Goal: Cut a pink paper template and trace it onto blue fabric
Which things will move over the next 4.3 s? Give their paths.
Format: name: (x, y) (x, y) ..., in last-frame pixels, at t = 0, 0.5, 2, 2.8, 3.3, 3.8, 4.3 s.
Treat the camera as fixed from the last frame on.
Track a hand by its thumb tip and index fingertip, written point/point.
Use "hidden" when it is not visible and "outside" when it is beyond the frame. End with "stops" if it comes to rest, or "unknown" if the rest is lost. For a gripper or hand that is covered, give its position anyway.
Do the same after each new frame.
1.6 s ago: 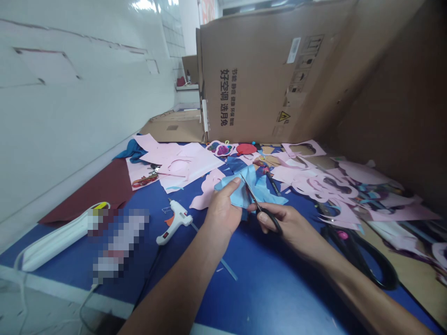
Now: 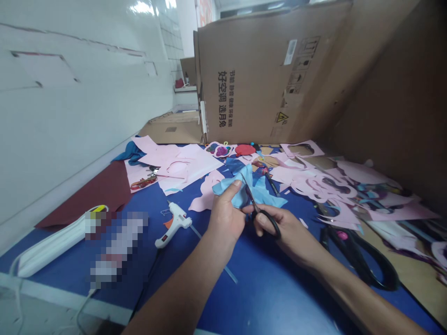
left hand: (244, 178)/(239, 180) (243, 179)/(239, 183) (235, 176)/(233, 175) (235, 176)/(232, 173) (239, 176)/(234, 171) (238, 177)/(235, 173) (237, 178)/(231, 169)

